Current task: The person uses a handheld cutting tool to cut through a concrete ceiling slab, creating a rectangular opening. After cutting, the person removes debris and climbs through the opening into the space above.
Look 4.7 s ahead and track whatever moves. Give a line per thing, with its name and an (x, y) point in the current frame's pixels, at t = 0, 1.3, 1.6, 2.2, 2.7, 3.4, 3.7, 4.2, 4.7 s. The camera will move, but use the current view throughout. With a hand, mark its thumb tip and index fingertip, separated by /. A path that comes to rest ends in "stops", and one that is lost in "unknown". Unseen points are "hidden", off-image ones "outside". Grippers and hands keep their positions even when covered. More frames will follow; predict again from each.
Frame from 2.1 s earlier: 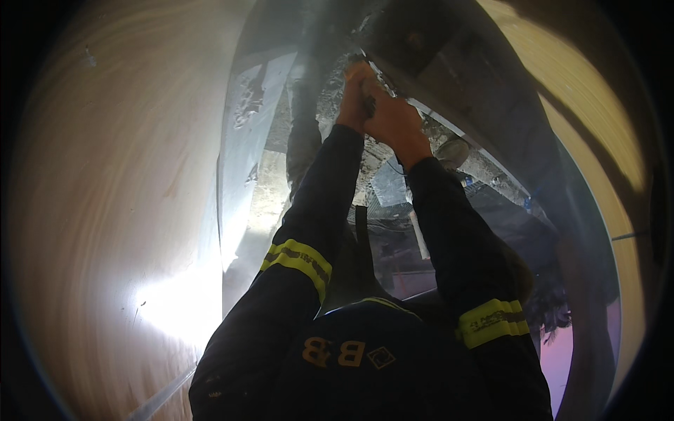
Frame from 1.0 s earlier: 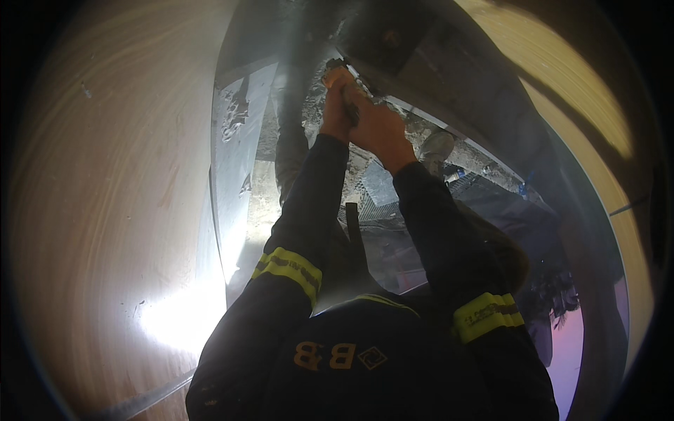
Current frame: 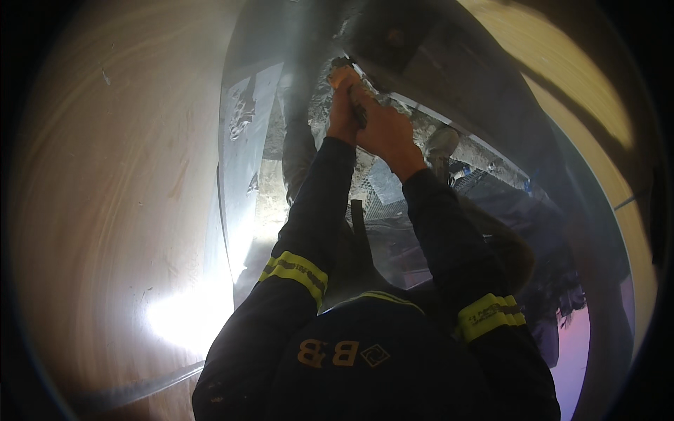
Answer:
orange angle grinder: (351, 92) (352, 93) (349, 90) (361, 116) (347, 94) (355, 95) (353, 96) (352, 91) (355, 97)
left hand: (348, 75)/(359, 78) (350, 77)/(359, 78) (348, 74)/(354, 74) (357, 98)/(368, 100) (341, 77)/(355, 79) (352, 79)/(363, 82) stops
right hand: (361, 129)/(358, 89) (359, 131)/(359, 90) (356, 125)/(356, 89) (371, 148)/(369, 109) (357, 132)/(353, 91) (367, 134)/(364, 90) (365, 135)/(362, 91) (360, 127)/(359, 85) (368, 138)/(364, 95)

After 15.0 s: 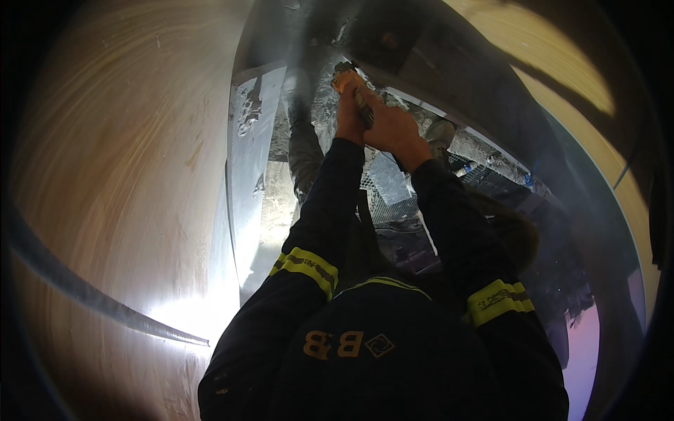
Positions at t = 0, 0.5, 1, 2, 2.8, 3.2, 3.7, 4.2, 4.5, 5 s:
left hand: (351, 79)/(362, 84) (353, 80)/(364, 87) (352, 79)/(363, 84) (352, 78)/(361, 81) (355, 83)/(367, 88) (354, 81)/(365, 87) (350, 80)/(362, 82) (344, 90)/(350, 89) (341, 91)/(349, 93) (355, 86)/(367, 91)
right hand: (369, 133)/(365, 85) (370, 137)/(367, 88) (367, 131)/(365, 85) (364, 128)/(364, 85) (371, 140)/(370, 92) (370, 136)/(368, 89) (367, 132)/(369, 86) (360, 146)/(366, 95) (352, 143)/(363, 95) (373, 141)/(373, 96)

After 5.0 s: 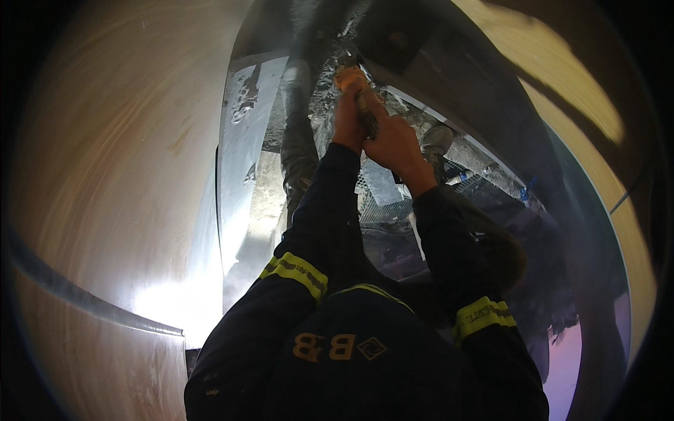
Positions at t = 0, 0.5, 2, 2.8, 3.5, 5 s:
left hand: (355, 82)/(367, 87) (359, 84)/(371, 91) (354, 77)/(365, 82) (352, 74)/(360, 75) (357, 81)/(369, 88) (358, 84)/(369, 88)
right hand: (368, 140)/(372, 93) (369, 143)/(375, 94) (366, 134)/(368, 85) (360, 122)/(363, 82) (370, 142)/(371, 93) (372, 142)/(375, 93)

